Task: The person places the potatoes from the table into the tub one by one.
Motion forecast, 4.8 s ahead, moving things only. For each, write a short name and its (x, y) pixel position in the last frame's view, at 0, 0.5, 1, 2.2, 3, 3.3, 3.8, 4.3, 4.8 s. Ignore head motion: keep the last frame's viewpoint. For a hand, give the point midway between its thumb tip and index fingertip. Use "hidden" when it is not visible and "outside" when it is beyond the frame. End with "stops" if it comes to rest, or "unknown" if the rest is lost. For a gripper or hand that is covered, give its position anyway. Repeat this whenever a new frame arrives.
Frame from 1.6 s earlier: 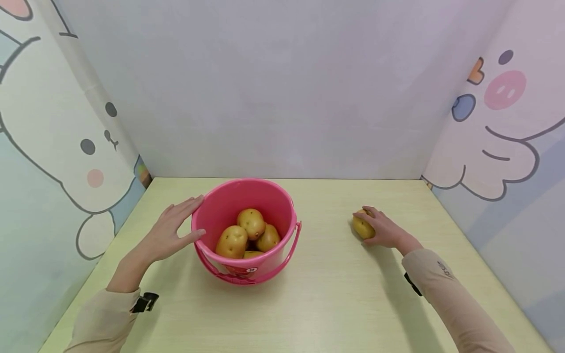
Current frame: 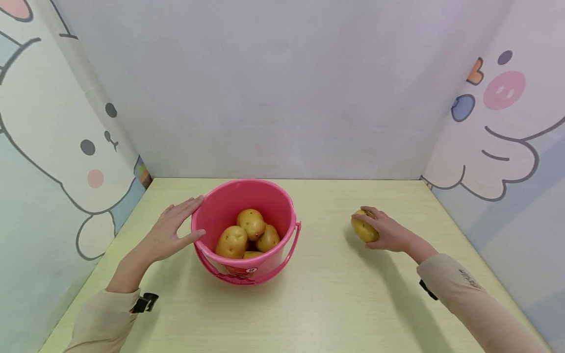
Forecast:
yellow potato: (365, 227) (362, 229) (356, 229) (346, 227) (341, 206) (335, 198) (316, 184) (287, 177) (262, 175)
right hand: (362, 233) (359, 236) (353, 239) (341, 239) (337, 218) (330, 209) (309, 194) (279, 184) (253, 182)

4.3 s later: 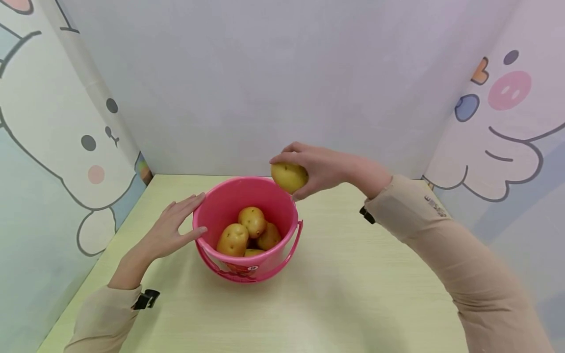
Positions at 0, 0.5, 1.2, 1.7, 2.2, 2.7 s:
yellow potato: (290, 176) (265, 174) (250, 183) (248, 192) (243, 208) (243, 208)
right hand: (282, 183) (256, 180) (238, 188) (236, 195) (241, 184) (258, 184)

